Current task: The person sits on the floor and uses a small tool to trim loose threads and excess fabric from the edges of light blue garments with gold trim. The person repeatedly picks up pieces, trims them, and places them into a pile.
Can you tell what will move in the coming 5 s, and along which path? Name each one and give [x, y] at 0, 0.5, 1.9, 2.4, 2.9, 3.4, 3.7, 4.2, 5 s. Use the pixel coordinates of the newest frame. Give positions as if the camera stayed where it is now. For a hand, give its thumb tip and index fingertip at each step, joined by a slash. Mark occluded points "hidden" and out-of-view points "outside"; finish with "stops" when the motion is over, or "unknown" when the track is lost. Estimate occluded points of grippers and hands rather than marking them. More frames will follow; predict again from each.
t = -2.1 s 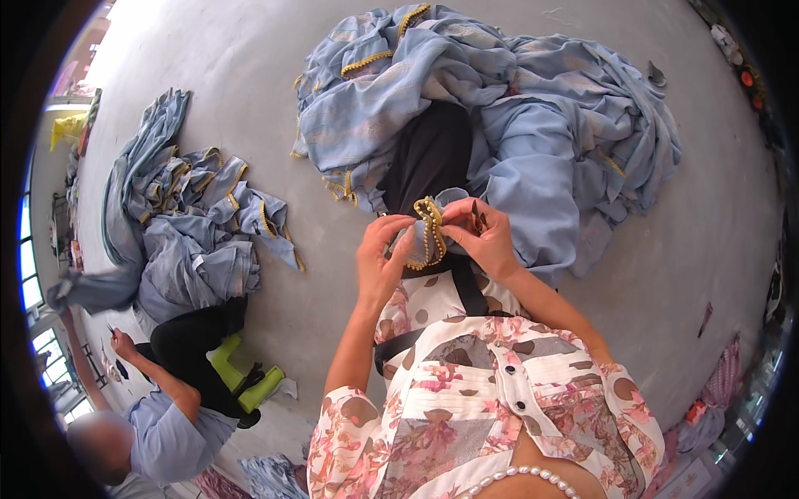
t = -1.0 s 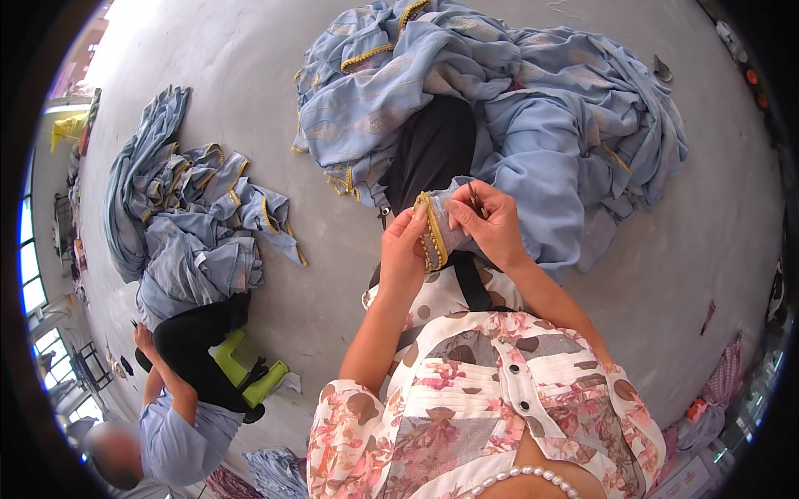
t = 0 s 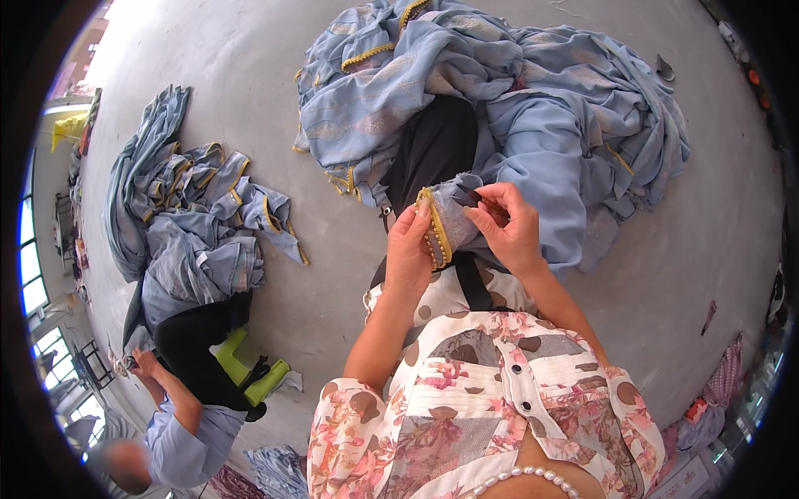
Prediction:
small dark thread snips: [487, 205] [463, 205] [604, 145] [614, 152] [595, 151] [571, 150] [454, 162] [556, 258] [477, 171]
light blue garment with gold trim: [531, 182] [537, 181] [561, 135] [578, 144] [599, 96] [616, 108] stops
light blue garment with gold trim: [395, 81] [395, 81] [410, 69] [410, 51] [438, 35] [459, 163] [446, 160] [454, 183] [453, 144]
left hand: [423, 208]/[431, 199] [427, 207]/[438, 207] [361, 123]/[359, 118] [299, 7]/[296, 4] [380, 4]/outside [461, 251]/[463, 242] [369, 202]/[360, 197] [370, 155]/[383, 166] [433, 218]/[418, 184]
right hand: [466, 211]/[480, 199] [458, 213]/[473, 199] [596, 147]/[606, 143] [601, 152]/[615, 145] [620, 112]/[627, 109] [552, 142]/[554, 136] [449, 165]/[453, 155] [546, 270]/[548, 263] [449, 178]/[451, 156]

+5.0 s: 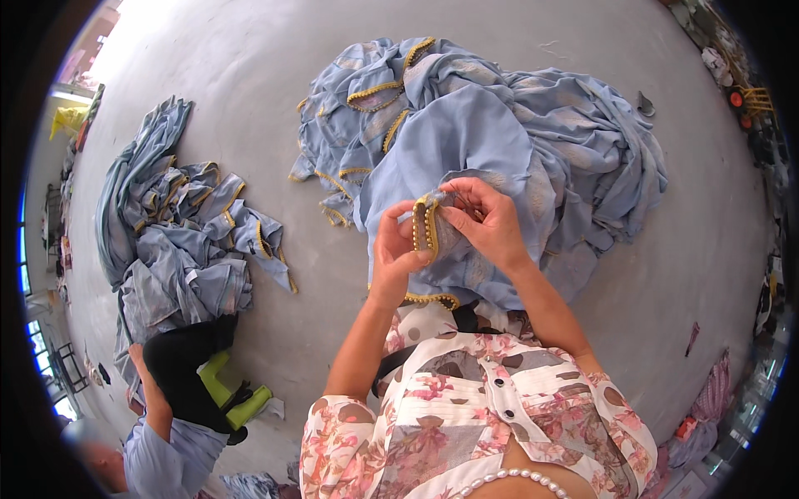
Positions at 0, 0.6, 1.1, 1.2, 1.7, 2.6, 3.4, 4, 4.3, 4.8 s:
small dark thread snips: [469, 206] [463, 228] [503, 218] [488, 224] [490, 219] [488, 235] [479, 218] [489, 225] [514, 207] [497, 227]
left hand: [428, 247]/[416, 216] [442, 233]/[442, 214] [445, 232]/[444, 229] [450, 234]/[447, 232] [443, 232]/[445, 230] [430, 215]/[440, 212] [430, 216]/[438, 210] [456, 215]/[454, 203] [447, 214]/[451, 203] [444, 225]/[441, 214]
right hand: [444, 211]/[447, 192] [462, 224]/[460, 208] [473, 215]/[479, 210] [468, 225]/[474, 214] [469, 226]/[473, 212] [464, 240]/[480, 228] [473, 227]/[489, 212] [478, 229]/[489, 216] [493, 213]/[492, 213] [485, 232]/[496, 220]

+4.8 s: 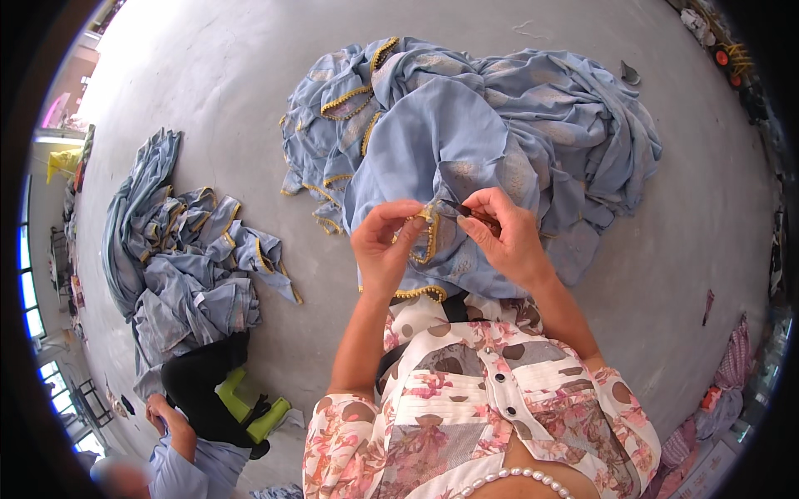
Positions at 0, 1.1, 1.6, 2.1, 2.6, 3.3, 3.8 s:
small dark thread snips: [473, 215] [622, 193] [604, 163] [521, 165] [424, 209] [414, 197] [449, 183]
light blue garment with gold trim: [437, 168] [441, 196] [433, 202] [441, 216] [452, 213] [458, 200] [464, 201]
left hand: [418, 220]/[414, 210] [347, 217]/[344, 211] [353, 230]/[354, 229] [455, 288]/[454, 274] [441, 249]/[438, 232] [392, 216]/[384, 210] [413, 225]/[406, 211]
right hand: [460, 221]/[472, 208] [606, 186]/[597, 182] [577, 159]/[584, 149] [489, 160]/[492, 151] [418, 214]/[418, 199] [397, 214]/[403, 189] [418, 192]/[425, 194]

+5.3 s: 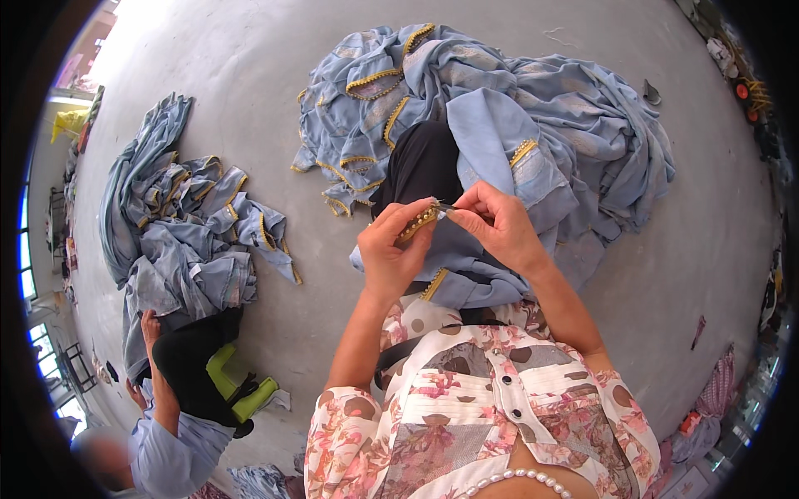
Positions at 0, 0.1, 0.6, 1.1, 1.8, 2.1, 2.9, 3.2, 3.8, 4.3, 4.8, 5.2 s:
small dark thread snips: [454, 210] [454, 210] [454, 213] [452, 217] [449, 221] [446, 226] [460, 206] [457, 203] [559, 217] [685, 223] [601, 203] [583, 142]
light blue garment with gold trim: [499, 193] [499, 194] [500, 194] [501, 194] [503, 194] [502, 195] [506, 193] [504, 194] [516, 196] [656, 142] stops
light blue garment with gold trim: hidden hidden hidden hidden hidden hidden hidden hidden [424, 84] [424, 84] [415, 96] [461, 86]
left hand: [429, 223]/[430, 200] [426, 224]/[428, 202] [426, 224]/[428, 203] [426, 233]/[433, 213] [426, 237]/[434, 222] [422, 237]/[436, 226] [427, 214]/[428, 194] [432, 218]/[434, 197] [448, 245]/[447, 231] [516, 200]/[513, 175] [350, 97]/[350, 93] [405, 9]/[413, 2]
right hand: [451, 214]/[462, 213] [452, 217]/[462, 214] [453, 219]/[455, 214] [452, 221]/[461, 218] [449, 229]/[457, 223] [452, 226]/[460, 224] [453, 221]/[470, 200] [459, 212]/[473, 198] [560, 218]/[563, 209] [676, 214]/[674, 214] [598, 196]/[600, 190] [575, 134]/[558, 140]

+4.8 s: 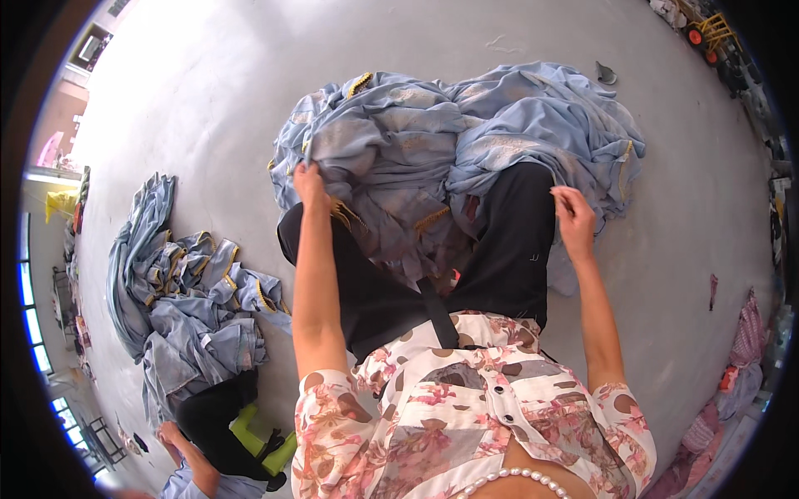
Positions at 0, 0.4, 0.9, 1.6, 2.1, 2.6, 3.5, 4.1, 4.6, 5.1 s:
small dark thread snips: [566, 205] [528, 152] [542, 186] [599, 153] [581, 180] [578, 231] [513, 206] [467, 191] [466, 223] [465, 259]
light blue garment with gold trim: [368, 147] [377, 145] [431, 201] [424, 222] [435, 196] [433, 218] [433, 220] [411, 215] [406, 229] [397, 229]
left hand: [313, 159]/[312, 156] [316, 88]/[321, 80] [422, 254]/[417, 237] [238, 305]/[232, 296] [485, 259]/[466, 233] [353, 264]/[350, 268] [425, 294]/[394, 241] [479, 304]/[482, 301] [361, 240]/[372, 226] [396, 251]/[393, 242]
right hand: [561, 199]/[563, 193] [517, 148]/[504, 158] [516, 187]/[524, 178] [569, 142]/[569, 151] [570, 175]/[568, 173] [554, 228]/[554, 220] [471, 330]/[464, 323] [441, 196]/[447, 171] [453, 286]/[434, 280] [447, 277]/[444, 256]

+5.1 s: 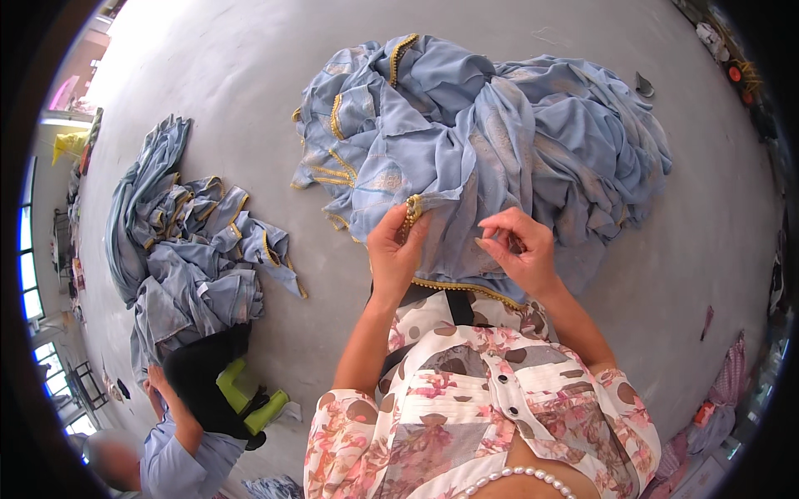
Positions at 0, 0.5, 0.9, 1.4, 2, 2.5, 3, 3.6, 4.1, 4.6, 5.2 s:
small dark thread snips: [499, 237] [511, 189] [516, 183] [492, 218] [502, 211] [513, 182] [506, 213] [502, 229] [491, 213] [565, 224] [693, 180]
light blue garment with gold trim: [449, 193] [454, 186] [457, 183] [456, 181] [458, 181] [461, 183] [457, 183] [459, 183] [459, 183] [462, 191] [487, 188]
left hand: [427, 219]/[426, 209] [471, 224]/[465, 195] [465, 226]/[465, 212] [434, 209]/[442, 202] [442, 216]/[450, 208] [468, 234]/[471, 217] [451, 223]/[461, 217] [457, 234]/[461, 230] [456, 231]/[458, 228] [434, 216]/[441, 213] [361, 205]/[360, 199]
right hand: [478, 253]/[480, 231] [478, 190]/[482, 198] [485, 184]/[489, 191] [485, 222]/[494, 212] [485, 216]/[494, 204] [481, 195]/[484, 200] [499, 218]/[503, 209] [490, 232]/[502, 227] [474, 232]/[483, 205] [559, 206]/[562, 201] [680, 172]/[680, 170]

